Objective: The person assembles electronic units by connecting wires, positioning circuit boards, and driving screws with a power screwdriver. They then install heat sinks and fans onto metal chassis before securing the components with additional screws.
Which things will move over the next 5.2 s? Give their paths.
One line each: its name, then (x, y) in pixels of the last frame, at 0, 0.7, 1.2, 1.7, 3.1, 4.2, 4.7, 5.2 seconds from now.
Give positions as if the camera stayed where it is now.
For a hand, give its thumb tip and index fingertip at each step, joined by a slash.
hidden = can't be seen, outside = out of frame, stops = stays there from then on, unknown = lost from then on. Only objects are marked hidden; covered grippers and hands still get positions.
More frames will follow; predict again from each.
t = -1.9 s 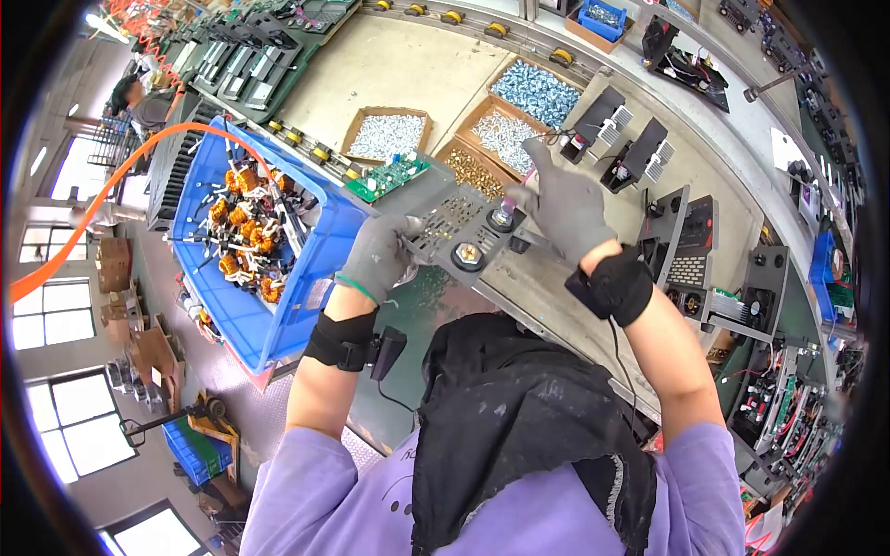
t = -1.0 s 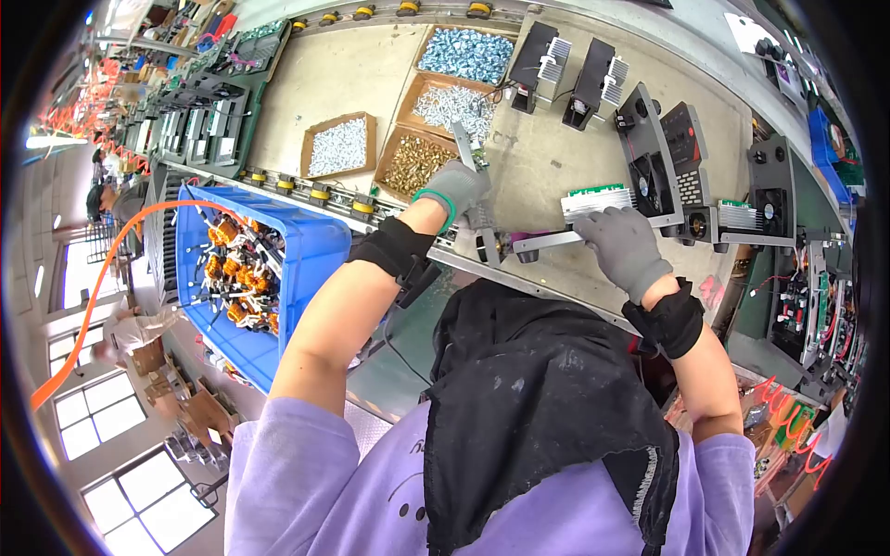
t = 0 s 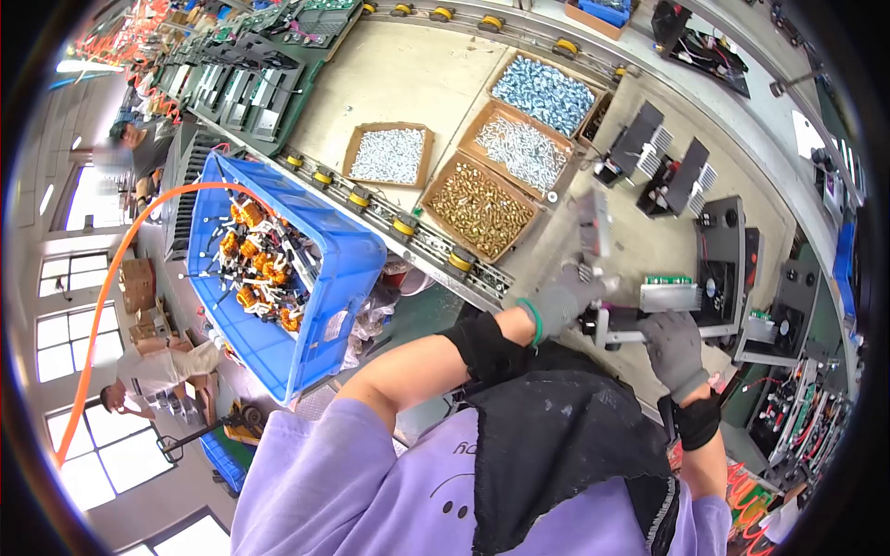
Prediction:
grey vented front panel with small circuit board: (592, 257) (602, 269) (602, 269) (602, 269) (602, 269) (608, 279) (617, 278) (623, 274)
pneumatic screwdriver: hidden hidden (703, 474) (703, 474) (583, 449) (597, 395) (604, 388) (605, 382)
left hand: (611, 282)/(584, 255) (590, 131)/(597, 126) (605, 132)/(597, 121) (593, 126)/(591, 122) (590, 385)/(590, 386) (604, 350)/(626, 336) (608, 346)/(628, 335) (608, 342)/(632, 332)
right hand: (649, 341)/(643, 328) (677, 355)/(697, 321) (658, 424)/(673, 409) (664, 483)/(674, 477) (554, 469)/(587, 442) (576, 403)/(590, 390) (586, 399)/(606, 387) (588, 394)/(608, 388)

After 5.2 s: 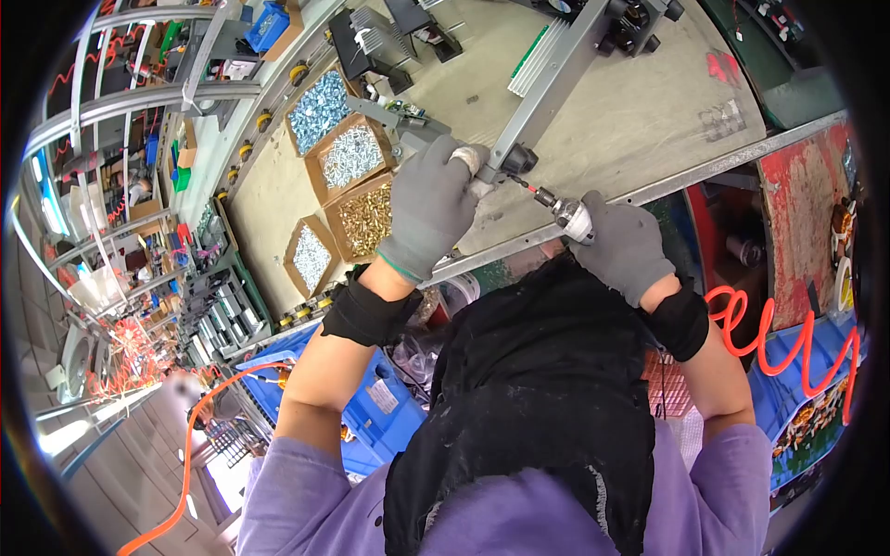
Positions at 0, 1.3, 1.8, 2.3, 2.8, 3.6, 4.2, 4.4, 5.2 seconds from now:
pneumatic screwdriver: (570, 215) (555, 290) (561, 286) (564, 260) (568, 232) (573, 230) (550, 281) (550, 285) (562, 223)
left hand: (486, 188)/(482, 152) (482, 217)/(480, 190) (479, 213)/(486, 186) (461, 205)/(468, 187) (484, 184)/(483, 147) (478, 193)/(477, 152) (469, 216)/(481, 191) (482, 222)/(485, 193) (468, 146)/(478, 143)
right hand: (579, 244)/(594, 214) (553, 326)/(567, 270) (556, 323)/(572, 266) (550, 299)/(570, 251) (572, 266)/(585, 220) (576, 264)/(595, 227) (548, 316)/(567, 263) (545, 326)/(560, 274) (565, 251)/(582, 217)

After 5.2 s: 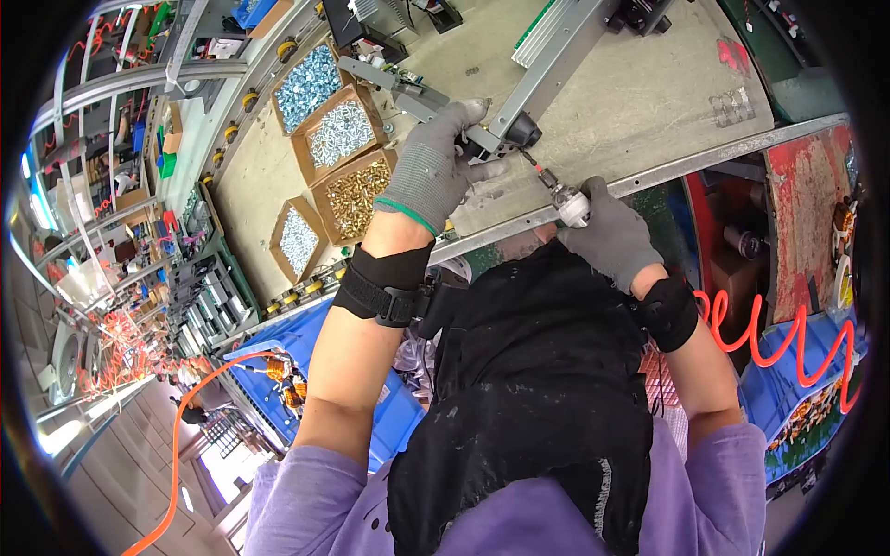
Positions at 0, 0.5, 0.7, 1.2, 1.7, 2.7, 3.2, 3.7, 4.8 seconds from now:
pneumatic screwdriver: (569, 203) (564, 207) (564, 203) (597, 207) (625, 245) (722, 187) (713, 107) (710, 91) (707, 76)
left hand: (470, 115)/(480, 113) (476, 121)/(485, 126) (478, 121)/(481, 127) (453, 158)/(475, 161) (554, 162)/(559, 168) (683, 91)/(682, 97) outside (673, 6)/outside (671, 0)/outside
right hand: (570, 233)/(588, 198) (573, 229)/(580, 194) (576, 223)/(581, 193) (590, 236)/(610, 209) (612, 274)/(637, 249) (721, 220)/(719, 179) (714, 134)/(707, 112) (719, 126)/(712, 94) (725, 109)/(717, 73)

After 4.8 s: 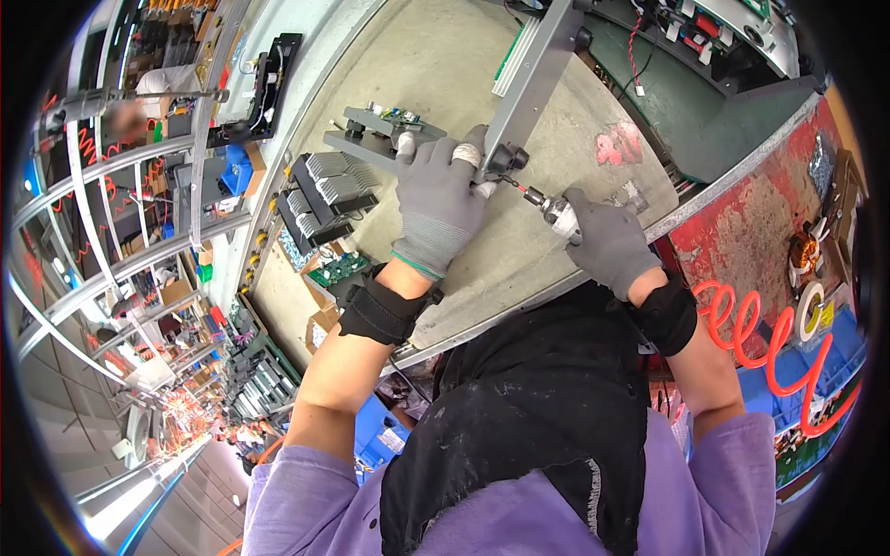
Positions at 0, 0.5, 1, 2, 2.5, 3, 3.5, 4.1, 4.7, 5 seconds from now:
pneumatic screwdriver: (559, 214) (578, 237) (568, 262) (462, 345) (550, 334) (561, 313) (556, 237) (555, 224) (556, 245) (550, 255)
left hand: (486, 184)/(481, 129) (392, 223)/(363, 187) (324, 219)/(324, 210) (317, 304)/(332, 277) (431, 263)/(470, 258) (471, 248)/(498, 235) (470, 186)/(467, 150) (472, 179)/(471, 155) (440, 170)/(452, 148) (464, 173)/(474, 149)
right hand: (579, 242)/(573, 203) (576, 270)/(586, 241) (568, 291)/(571, 262) (461, 376)/(462, 340) (544, 371)/(561, 329) (556, 356)/(572, 306) (562, 275)/(572, 234) (571, 256)/(574, 218) (558, 280)/(572, 235) (552, 291)/(566, 243)

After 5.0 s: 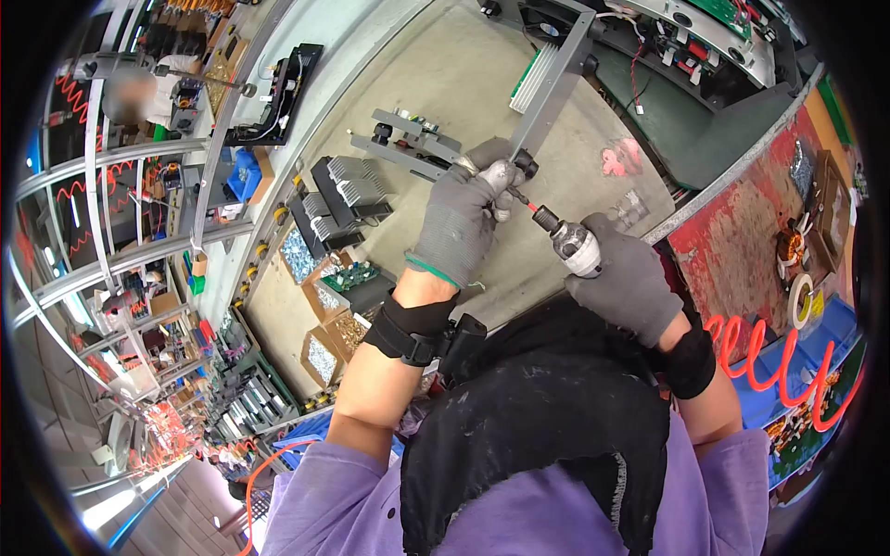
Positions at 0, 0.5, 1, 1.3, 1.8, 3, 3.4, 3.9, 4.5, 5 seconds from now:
grey vented front panel with small circuit board: (362, 285) (362, 285) (362, 285) hidden hidden (362, 306) (366, 298) (369, 324) stops
grey metal chassis with heat sink and fan: (396, 157) (396, 157) (396, 157) (396, 157) (396, 157) (451, 236) (442, 247) (419, 268) stops
pneumatic screwdriver: (573, 245) (588, 241) (566, 221) (565, 216) (559, 208) (636, 146) (736, 228) (722, 218) (509, 280) (349, 348)
left hand: (502, 166)/(508, 149) (502, 166)/(500, 157) (546, 144)/(511, 141) (548, 142)/(511, 146) (544, 139)/(507, 147) (369, 296)/(350, 290) (370, 294)/(355, 292) (341, 302)/(340, 299) (306, 316)/(308, 312) (290, 337)/(292, 332)
right hand: (576, 277)/(586, 235) (586, 277)/(594, 237) (580, 244)/(585, 214) (582, 231)/(578, 204) (578, 221)/(571, 200) (633, 174)/(628, 126) (736, 248)/(746, 226) (718, 247)/(717, 213) (514, 323)/(502, 267) (362, 373)/(346, 341)

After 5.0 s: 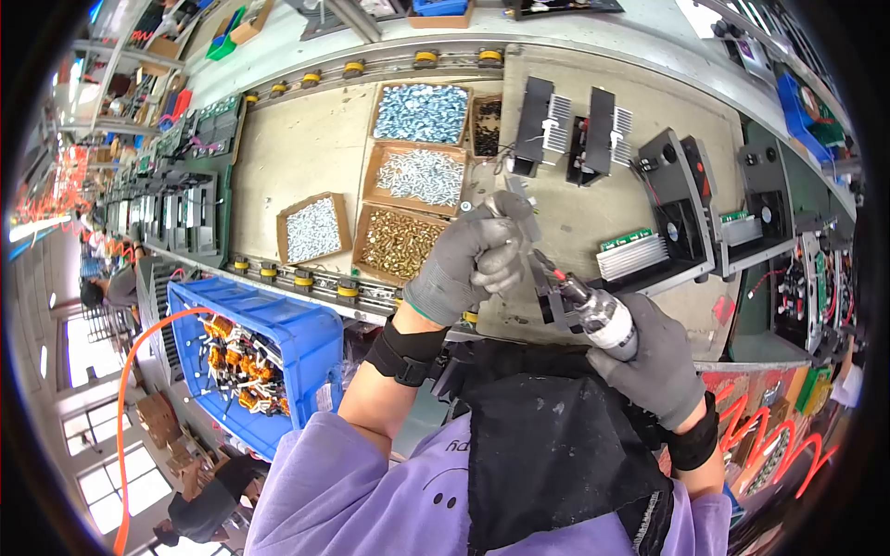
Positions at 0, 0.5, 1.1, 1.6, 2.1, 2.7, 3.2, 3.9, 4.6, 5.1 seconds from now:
pneumatic screwdriver: (602, 316) (631, 320) (700, 333) (693, 389) (658, 372) (646, 348) (652, 338) (666, 324) (656, 352) (653, 337)
circuit board module with heat sink and black plate: (542, 125) (542, 125) (532, 122) (619, 191) (601, 218) (601, 217) (602, 217) (601, 223) (630, 233) (630, 233)
left hand: (501, 227)/(510, 224) (586, 242)/(589, 234) (538, 96)/(537, 108) (583, 244)/(591, 242) (568, 254)/(574, 251) (560, 265)/(579, 261) (564, 266)/(577, 264) (570, 268)/(581, 264) (650, 273)/(644, 262) (635, 275)/(638, 266)
right hand: (596, 354)/(615, 308) (637, 356)/(658, 313) (683, 364)/(705, 335) (675, 411)/(691, 385) (647, 395)/(658, 378) (638, 371)/(650, 356) (646, 364)/(657, 349) (672, 347)/(677, 335) (645, 375)/(667, 355) (648, 363)/(669, 338)

